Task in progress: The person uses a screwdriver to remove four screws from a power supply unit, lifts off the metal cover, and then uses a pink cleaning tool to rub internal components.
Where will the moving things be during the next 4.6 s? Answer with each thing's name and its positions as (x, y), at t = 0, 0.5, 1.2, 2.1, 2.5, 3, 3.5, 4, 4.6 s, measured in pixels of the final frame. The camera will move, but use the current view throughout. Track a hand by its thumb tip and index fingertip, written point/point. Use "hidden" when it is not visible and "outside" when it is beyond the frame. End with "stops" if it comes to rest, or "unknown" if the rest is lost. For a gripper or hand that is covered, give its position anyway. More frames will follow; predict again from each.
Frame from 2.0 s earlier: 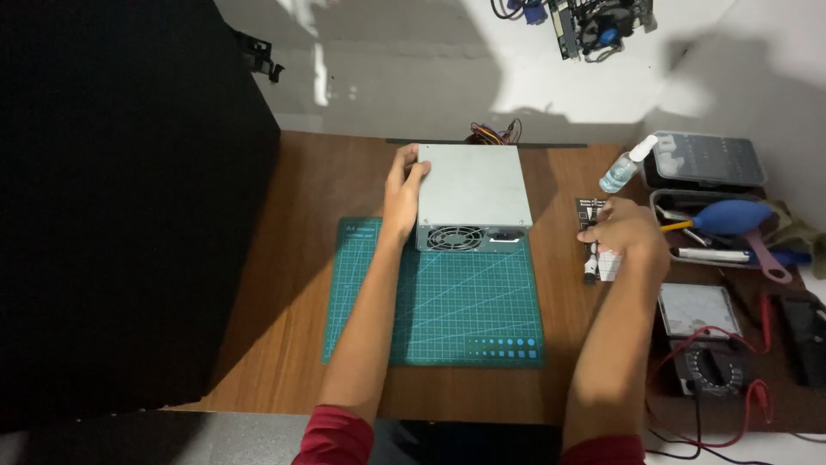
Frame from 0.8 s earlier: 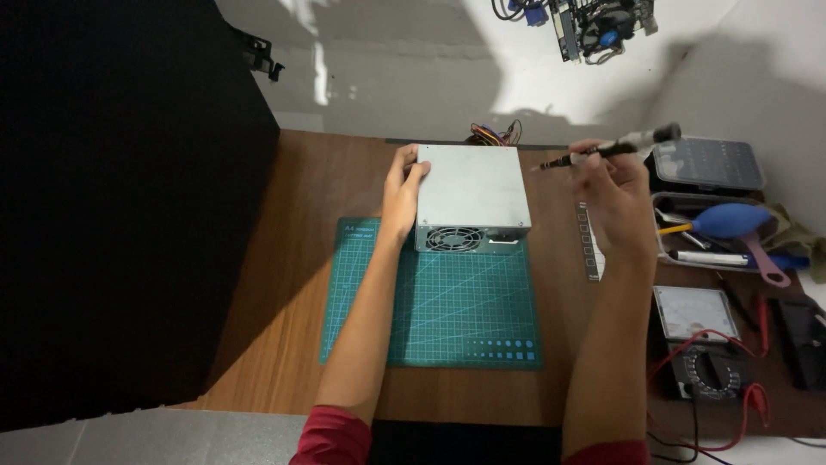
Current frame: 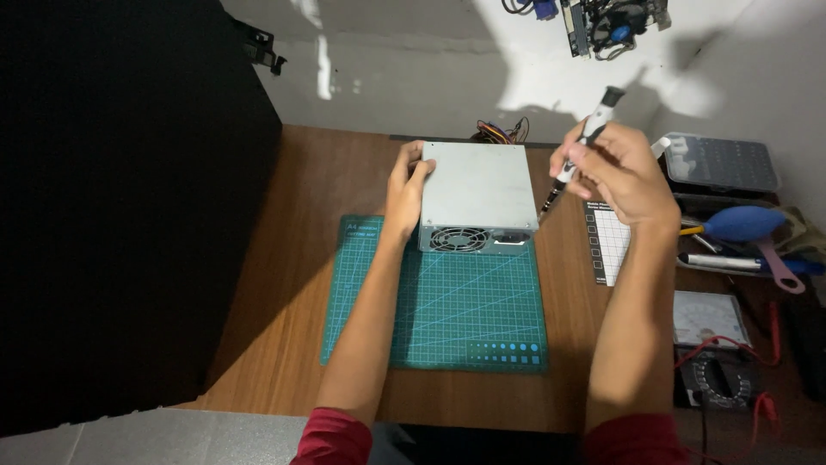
black and white screwdriver: (580, 150) (573, 155) (572, 160) (568, 163) (571, 167) (567, 163) (565, 167) (573, 167) (565, 167)
right hand: (570, 148)/(562, 150) (562, 160)/(553, 164) (553, 167)/(550, 171) (556, 165)/(573, 123) (574, 163)/(558, 149) (574, 156)/(551, 148) (577, 157)/(569, 116) (573, 149)/(578, 108) (567, 156)/(565, 113)

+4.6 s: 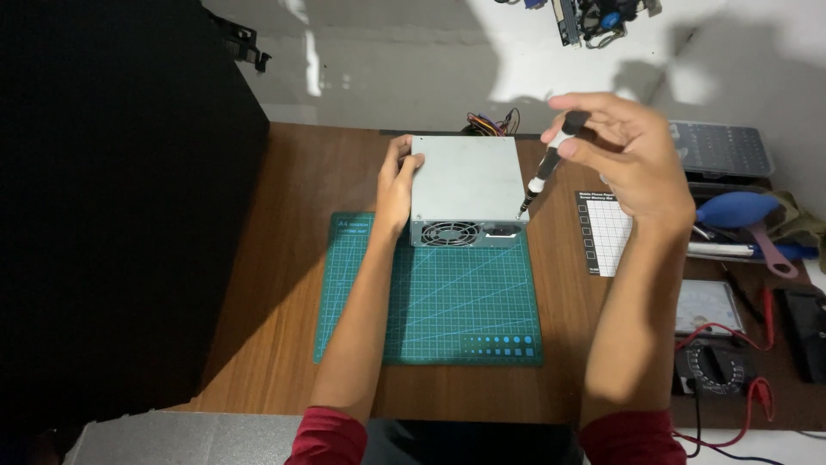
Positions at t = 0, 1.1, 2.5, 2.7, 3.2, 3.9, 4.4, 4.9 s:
left hand: (418, 155)/(418, 143) (418, 156)/(418, 143) (515, 228)/(511, 218) (519, 223)/(516, 222) (519, 222)/(517, 224) (512, 219)/(506, 223) (512, 219)/(503, 225) (498, 221)/(531, 192)
right hand: (554, 145)/(551, 102) (552, 139)/(553, 104) (564, 128)/(567, 112) (545, 135)/(565, 116) (543, 162)/(540, 138) (540, 171)/(534, 145) (539, 162)/(537, 149) (543, 158)/(542, 147)

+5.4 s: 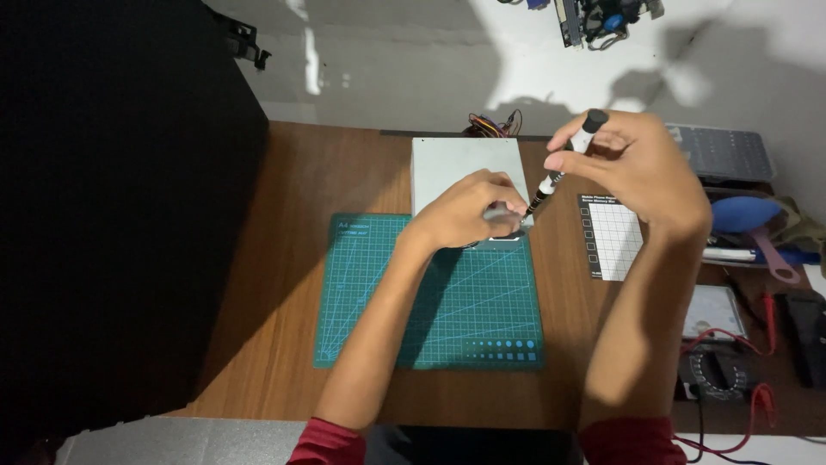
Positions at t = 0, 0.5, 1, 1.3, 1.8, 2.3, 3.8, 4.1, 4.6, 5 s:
left hand: (513, 226)/(525, 221) (521, 226)/(524, 222) (519, 228)/(523, 225) (518, 227)/(523, 225) (519, 226)/(523, 224) (525, 225)/(521, 226) (524, 228)/(509, 225) (528, 223)/(505, 226) (525, 224)/(508, 229) (530, 230)/(510, 224)
right hand: (546, 161)/(551, 155) (554, 156)/(556, 150) (553, 155)/(547, 142) (572, 152)/(554, 136) (565, 150)/(555, 137) (551, 157)/(553, 144) (558, 155)/(549, 126) (553, 155)/(549, 140) (562, 151)/(550, 121) (563, 148)/(546, 126)

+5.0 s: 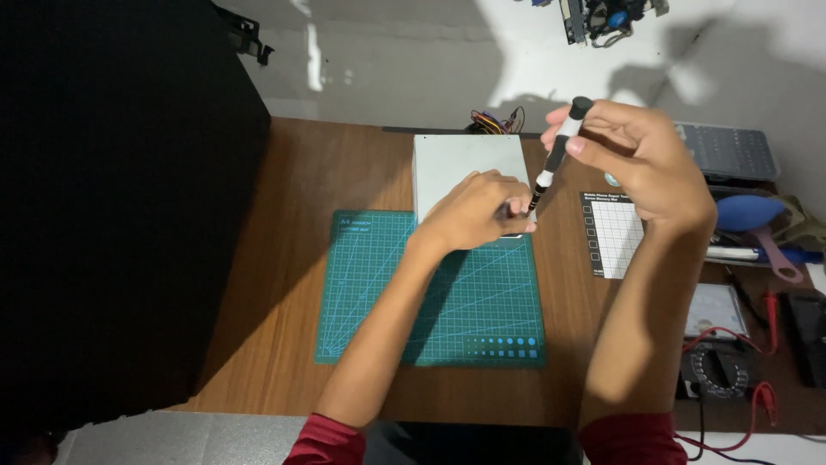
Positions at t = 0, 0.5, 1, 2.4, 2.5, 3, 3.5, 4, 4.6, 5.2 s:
black and white screwdriver: (559, 151) (560, 147) (559, 148) (572, 159) (568, 159) (576, 153) (632, 179) (628, 190) (652, 147) (470, 158)
small silver screw: (529, 216) (530, 216) (530, 215) (522, 181) (520, 182) (533, 176) (609, 213) (611, 224) stops
left hand: (532, 228)/(512, 222) (533, 220)/(512, 222) (534, 222)/(508, 222) (521, 180)/(517, 158) (522, 186)/(519, 149) (511, 162)/(514, 140) (507, 161)/(517, 158) (506, 161)/(518, 166) (445, 147)/(453, 150) (429, 204)/(434, 156)
right hand: (566, 145)/(550, 123) (553, 148)/(547, 133) (551, 154)/(544, 130) (524, 189)/(513, 172) (517, 193)/(516, 177) (528, 183)/(531, 172) (609, 214)/(623, 204) (615, 230)/(618, 220) (633, 151)/(603, 162) (460, 177)/(462, 149)

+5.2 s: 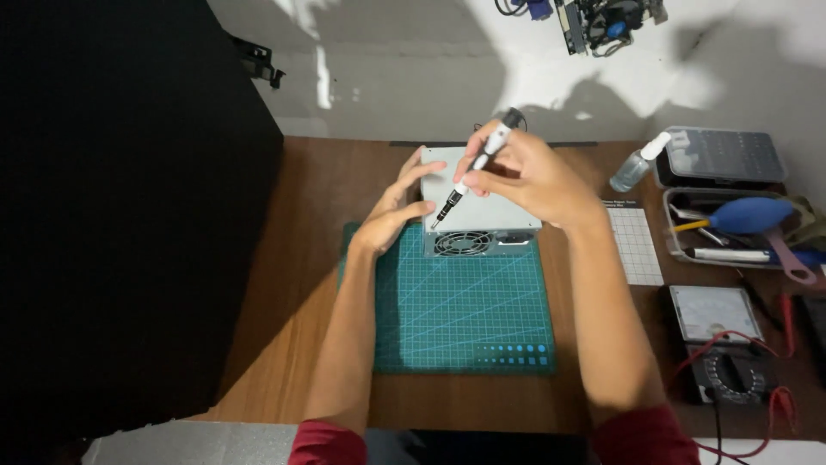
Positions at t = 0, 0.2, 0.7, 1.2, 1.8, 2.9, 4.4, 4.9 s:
black and white screwdriver: (475, 165) (470, 164) (462, 168) (433, 173) (445, 173) (444, 166) stops
left hand: (438, 211)/(441, 165) (439, 212)/(444, 162) (445, 224)/(446, 151) (440, 225)/(444, 199) (441, 234)/(445, 216) (440, 235)/(444, 223) (441, 237)/(438, 226) (441, 233)/(443, 219)
right hand: (466, 184)/(466, 158) (455, 179)/(454, 159) (450, 187)/(447, 162) (422, 188)/(417, 170) (421, 182)/(423, 157) (440, 165)/(433, 132) (432, 168)/(428, 135) (420, 175)/(416, 148)

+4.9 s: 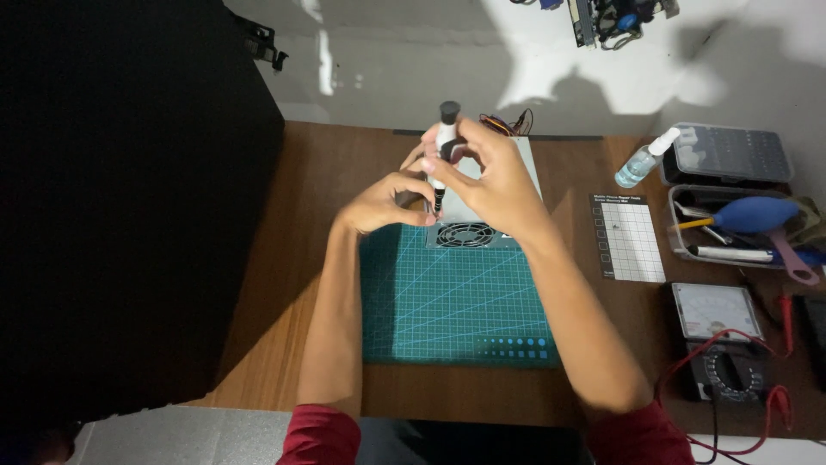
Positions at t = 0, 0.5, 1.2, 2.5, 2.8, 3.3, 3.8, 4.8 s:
right hand: (424, 163)/(421, 135) (427, 168)/(422, 137) (422, 177)/(429, 153) (439, 165)/(428, 135) (432, 173)/(424, 157) (432, 169)/(434, 129) (428, 165)/(423, 134) (433, 160)/(426, 125)

